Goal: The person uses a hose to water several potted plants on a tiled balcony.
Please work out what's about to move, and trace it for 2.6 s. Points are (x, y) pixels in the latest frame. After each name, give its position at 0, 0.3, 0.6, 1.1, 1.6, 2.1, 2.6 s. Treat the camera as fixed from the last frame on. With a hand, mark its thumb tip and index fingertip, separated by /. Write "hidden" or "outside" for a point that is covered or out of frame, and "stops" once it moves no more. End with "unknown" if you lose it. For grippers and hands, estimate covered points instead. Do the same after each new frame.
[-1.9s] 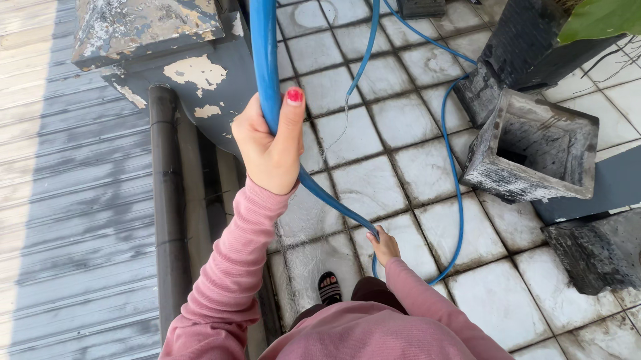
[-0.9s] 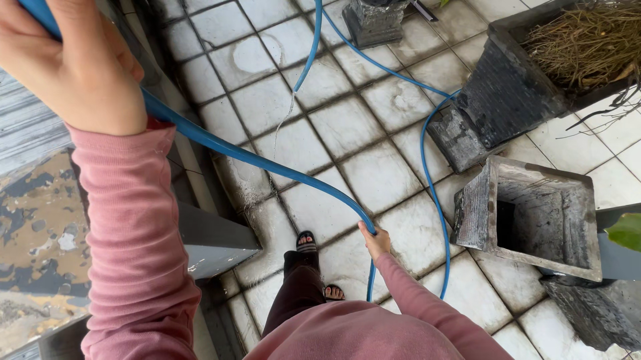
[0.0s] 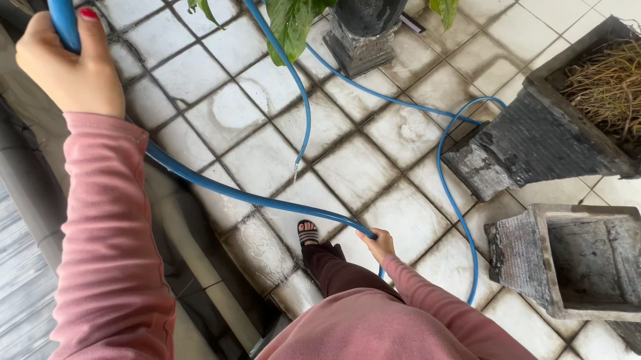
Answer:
blue garden hose: (280, 205) (264, 161) (249, 124) (229, 69) (246, 94) (218, 83) (220, 75)
left hand: (86, 28)/(77, 47) (117, 16)/(120, 17) (138, 3)/outside (258, 99)/(272, 107) (176, 21)/(201, 21) (238, 121)/(244, 129) (237, 94)/(241, 68)
right hand: (358, 233)/(371, 246) (358, 207)/(366, 217) (348, 193)/(351, 200) (251, 105)/(262, 88) (251, 151)/(255, 158) (221, 85)/(228, 79) (258, 118)/(273, 125)

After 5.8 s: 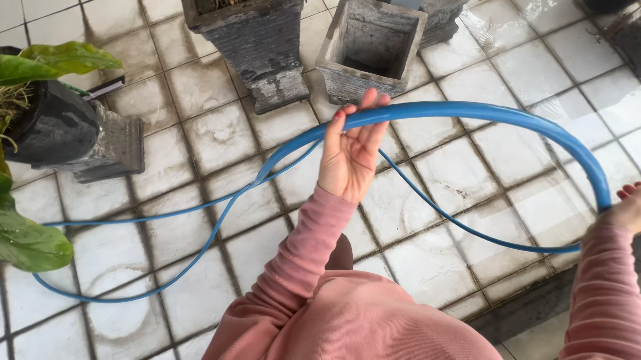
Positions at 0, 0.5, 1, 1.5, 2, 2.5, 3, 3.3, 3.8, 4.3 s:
blue garden hose: (421, 109) (500, 119) (577, 79) outside outside outside outside outside outside outside
left hand: (340, 114)/(352, 111) (588, 124)/(582, 108) (508, 131)/(505, 103) (552, 105)/(527, 106) outside outside outside outside outside outside
right hand: (638, 172)/(640, 165) (633, 102)/(587, 85) outside outside outside outside outside outside outside outside

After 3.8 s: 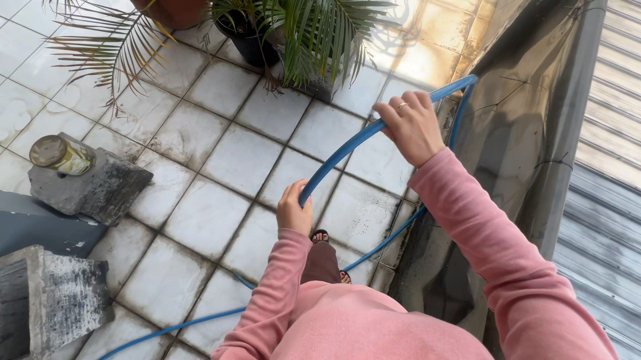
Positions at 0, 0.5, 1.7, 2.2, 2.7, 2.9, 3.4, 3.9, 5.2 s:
blue garden hose: (346, 148) (356, 77) outside outside outside outside outside outside outside
left hand: (307, 194)/(305, 183) (228, 136)/(230, 154) outside outside outside outside outside outside outside
right hand: (380, 125)/(377, 108) (451, 32)/(456, 25) outside outside outside outside outside outside outside

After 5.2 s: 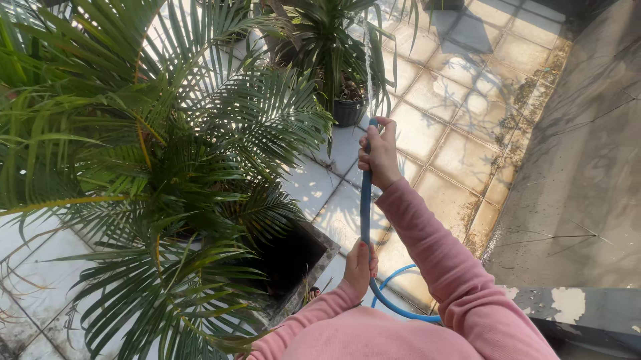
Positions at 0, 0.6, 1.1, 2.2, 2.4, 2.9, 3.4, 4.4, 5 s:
blue garden hose: (366, 215) (373, 257) (375, 254) (370, 227) (370, 226) (374, 226) (356, 225) (350, 232) (351, 229)
left hand: (363, 242)/(373, 255) (351, 224)/(372, 232) (351, 212)/(369, 224) (342, 169)/(351, 158) (342, 170)/(352, 159) (337, 171)/(344, 159) (330, 174)/(337, 158) (331, 179)/(334, 166) (331, 184)/(336, 176)
right hand: (369, 128)/(373, 122) (359, 174)/(361, 167) (363, 177)/(364, 170) (363, 145)/(367, 136) (365, 145)/(368, 135) (351, 144)/(353, 134) (348, 143)/(351, 133) (336, 156)/(338, 148) (344, 155)/(347, 147)

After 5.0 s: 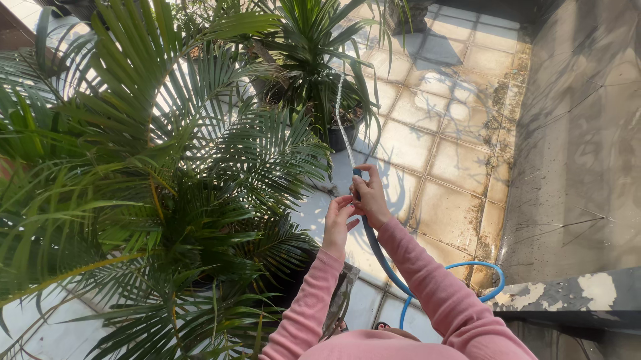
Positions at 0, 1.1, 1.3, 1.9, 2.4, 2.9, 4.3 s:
blue garden hose: (376, 247) (442, 207) (449, 202) (439, 204) (414, 203) (401, 201) (396, 199)
left hand: (349, 206)/(351, 198) (405, 163)/(401, 153) (410, 161)/(404, 151) (403, 160)/(395, 153) (389, 153)/(374, 149) (375, 153)/(364, 147) (373, 153)/(373, 144)
right hand: (356, 177)/(358, 169) (412, 144)/(409, 138) (415, 141)/(412, 136) (407, 146)/(404, 142) (389, 146)/(388, 141) (371, 145)/(369, 141) (373, 141)/(373, 137)

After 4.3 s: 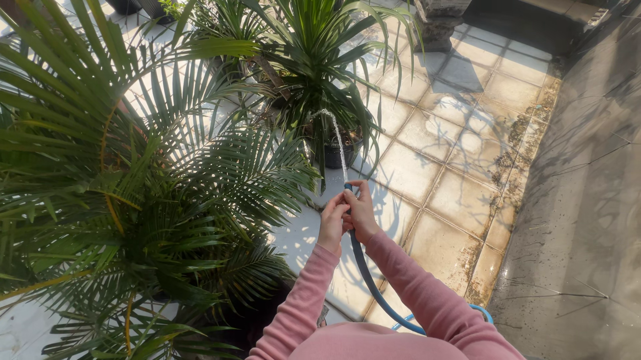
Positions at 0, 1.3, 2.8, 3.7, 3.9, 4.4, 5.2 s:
blue garden hose: (361, 262) (357, 259) (341, 232) (355, 246) (363, 262) (373, 267) (374, 271)
left hand: (344, 205)/(348, 194) (336, 206)/(339, 190) (311, 192)/(305, 165) (333, 197)/(335, 175) (345, 205)/(348, 189) (355, 211)/(358, 200) (356, 215)/(359, 202)
right hand: (346, 191)/(348, 187) (339, 186)/(340, 181) (304, 157)/(305, 147) (337, 162)/(339, 155) (352, 177)/(354, 172) (358, 189)/(359, 185) (360, 191)/(362, 187)

